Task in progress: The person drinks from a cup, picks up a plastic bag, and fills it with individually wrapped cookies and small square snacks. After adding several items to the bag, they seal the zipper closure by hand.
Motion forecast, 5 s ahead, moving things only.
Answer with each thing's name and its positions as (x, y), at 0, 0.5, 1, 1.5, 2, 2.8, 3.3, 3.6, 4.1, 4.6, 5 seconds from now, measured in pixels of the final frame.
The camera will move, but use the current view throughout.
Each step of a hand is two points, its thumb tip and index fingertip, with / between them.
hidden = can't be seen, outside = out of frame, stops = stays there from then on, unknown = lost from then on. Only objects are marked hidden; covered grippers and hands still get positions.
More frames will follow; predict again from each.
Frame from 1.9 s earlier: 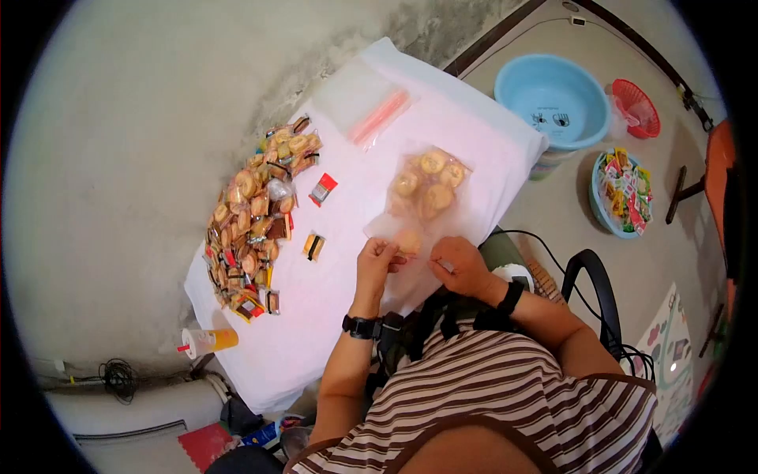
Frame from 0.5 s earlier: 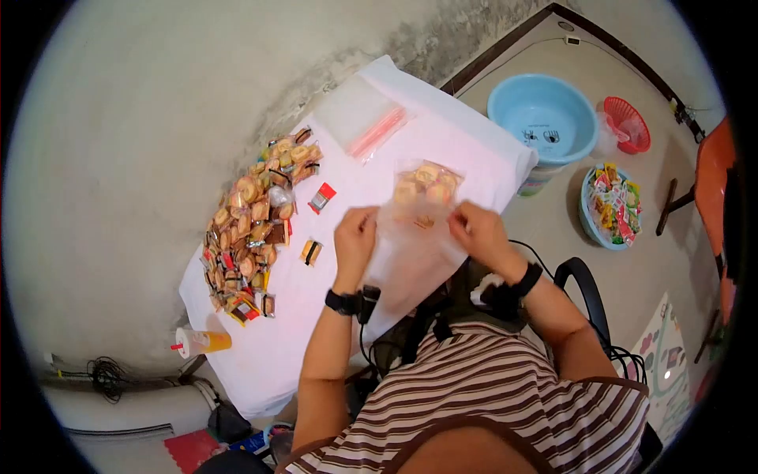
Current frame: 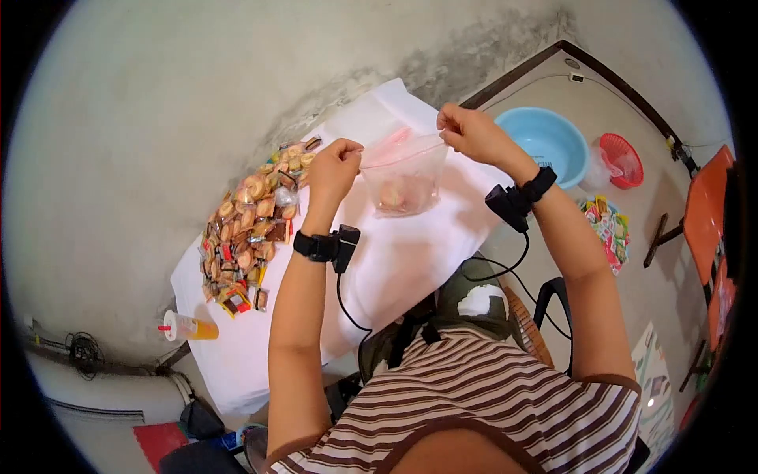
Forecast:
clear zip bag of round cookies: (404, 179) (402, 192) (406, 195) (405, 196) (395, 209) (394, 209) (405, 213) (401, 208) (399, 186) (411, 241) (411, 231)
left hand: (354, 150)/(357, 147) (357, 162)/(358, 163) (359, 178)/(361, 171) (353, 178)/(352, 178) (337, 188)/(338, 190) (337, 192)/(334, 192) (411, 169)/(403, 158) (375, 176)/(373, 174) (357, 204)/(361, 197) (383, 289)/(389, 283) (376, 237)/(376, 236)
right hand: (444, 129)/(449, 127) (440, 166)/(440, 159) (444, 155)/(445, 154) (439, 153)/(441, 150) (428, 161)/(424, 153) (427, 161)/(433, 161) (420, 162)/(426, 160) (424, 162)/(431, 158) (444, 176)/(447, 173) (447, 269)/(450, 267) (440, 224)/(443, 228)

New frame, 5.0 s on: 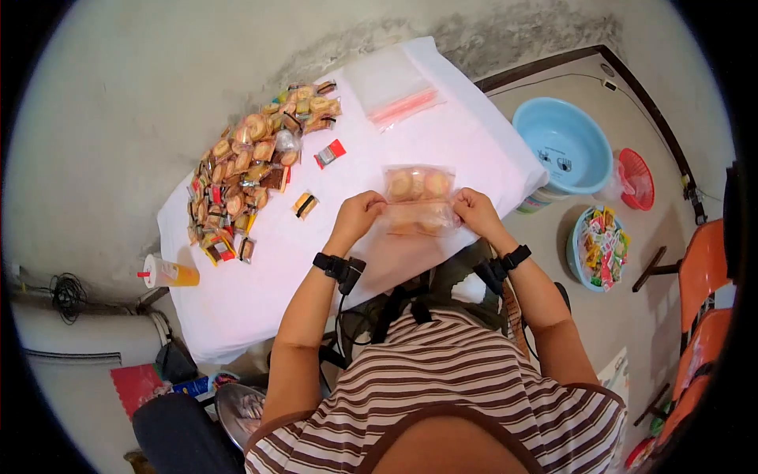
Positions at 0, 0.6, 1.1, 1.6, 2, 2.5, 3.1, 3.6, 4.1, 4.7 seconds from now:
clear zip bag of round cookies: (419, 201) (420, 196) (420, 194) (353, 192) (208, 411) (265, 426) stops
clear zip bag: hidden hidden hidden hidden hidden hidden hidden (384, 84) (383, 80) (404, 171)
left hand: (380, 202)/(381, 200) (424, 243)/(426, 206) (425, 229)/(424, 193) (322, 212)/(331, 203) (206, 426)/(204, 416) (286, 430)/(283, 426) (211, 358)/(204, 354) (343, 216)/(342, 208) (349, 201)/(347, 193) (418, 168)/(416, 174)
right hand: (452, 200)/(454, 205) (440, 216)/(442, 190) (447, 222)/(429, 195) (411, 186)/(405, 153) (385, 229)/(374, 215) (395, 234)/(391, 221) (429, 116)/(429, 108) (420, 93)/(419, 92) (409, 106)/(412, 103) (430, 176)/(432, 177)

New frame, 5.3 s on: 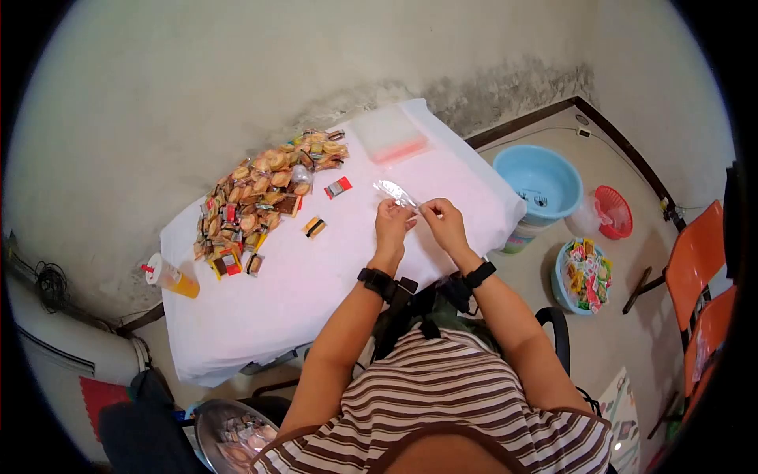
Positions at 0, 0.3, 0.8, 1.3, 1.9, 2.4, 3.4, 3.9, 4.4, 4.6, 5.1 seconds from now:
clear zip bag: (398, 198) (401, 211) (399, 221) (386, 210) (394, 182) (390, 206) (411, 210) (408, 204) (415, 199) (408, 198) (404, 199)
square snack with black-striped wrapper: (314, 228) (314, 228) (314, 228) (314, 228) (314, 228) (318, 226) (406, 230) (407, 210) (420, 184) stops
left hand: (407, 200)/(403, 199) (409, 205)/(405, 201) (383, 229)/(384, 229) (365, 207)/(360, 207) (366, 197)/(366, 189) (319, 236)/(313, 219) (396, 245)/(397, 230) (406, 237)/(410, 223) (420, 217)/(423, 196) (420, 211)/(419, 190) (328, 209)/(328, 203)
right hand: (423, 204)/(424, 207) (424, 203)/(425, 206) (420, 187)/(422, 187) (403, 223)/(404, 220) (414, 200)/(412, 194) (408, 229)/(409, 223) (411, 240)/(413, 234) (416, 234)/(418, 232) (421, 233)/(423, 231) (419, 235)/(420, 229) (414, 233)/(415, 227)

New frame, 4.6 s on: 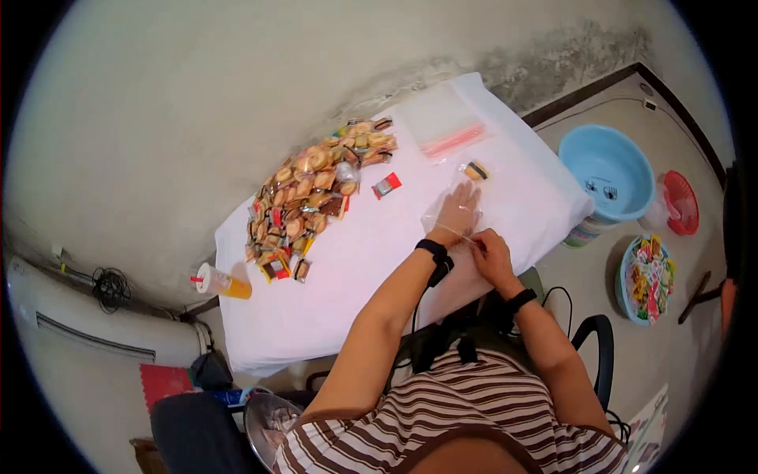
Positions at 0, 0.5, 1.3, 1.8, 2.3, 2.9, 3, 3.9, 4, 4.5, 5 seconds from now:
wrapped green square snack: hidden hidden hidden hidden hidden (274, 261) (275, 260) (431, 256) (438, 248) (463, 213) (486, 198)
red and yellow snack packet: (274, 268) (274, 268) (274, 268) (274, 268) (280, 278) (289, 291) stops
wrapped round cookie: hidden hidden (315, 222) (325, 232) (333, 242) stops
left hand: (477, 212)/(476, 187) (372, 215)/(373, 208) (305, 218)/(279, 208) (332, 242)/(315, 222) (287, 253)/(262, 251) (276, 264)/(261, 251) (276, 264)/(263, 249) (412, 256)/(416, 249) (423, 247)/(426, 241) (453, 237)/(451, 222) (468, 224)/(470, 200)

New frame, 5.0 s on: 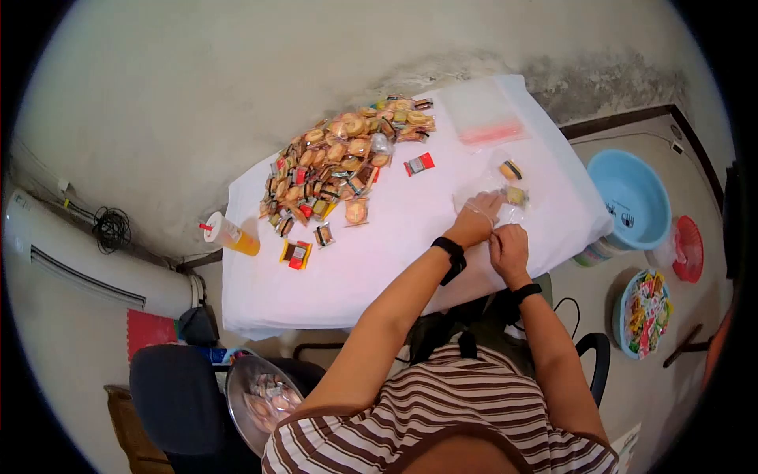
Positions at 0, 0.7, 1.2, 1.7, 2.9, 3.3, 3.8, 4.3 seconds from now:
wrapped green square snack: (321, 206) (321, 206) (321, 206) (320, 209) (496, 199) (497, 194) (495, 183) (502, 173)
wrapped round cookie: (356, 212) (356, 210) (374, 212) stops
left hand: (495, 218)/(500, 194) (374, 224)/(352, 210) (348, 215)/(339, 206) (325, 214)/(313, 207) (481, 234)/(491, 208) (480, 222)/(484, 201) (491, 225)/(493, 199) (480, 235)/(485, 214)

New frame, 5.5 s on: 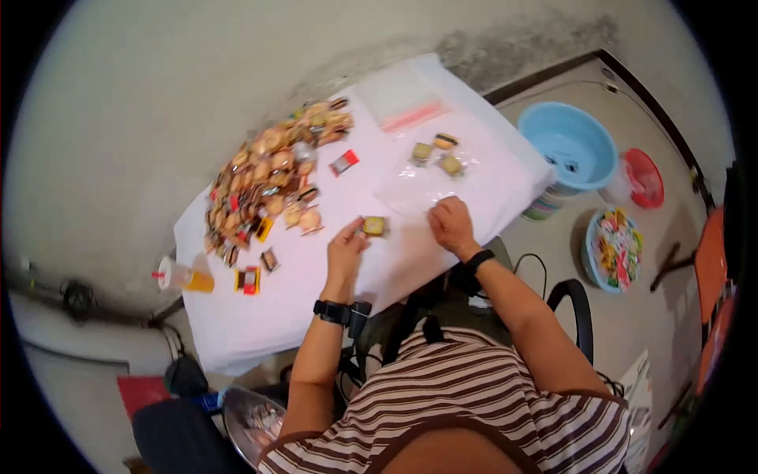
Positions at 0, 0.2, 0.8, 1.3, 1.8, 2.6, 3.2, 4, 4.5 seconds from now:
wrapped green square snack: (374, 225) (406, 211) (437, 191) (454, 175) stops
wrapped green square snack: hidden hidden hidden hidden hidden (268, 204) (419, 198) (422, 166) (422, 164)
left hand: (364, 232)/(362, 216) (393, 217)/(393, 200) (424, 214)/(428, 200) (430, 201)/(441, 179) (411, 208)/(417, 196) (265, 212)/(260, 202) (406, 206)/(411, 193) (424, 192)/(418, 169) (415, 202)/(416, 182)

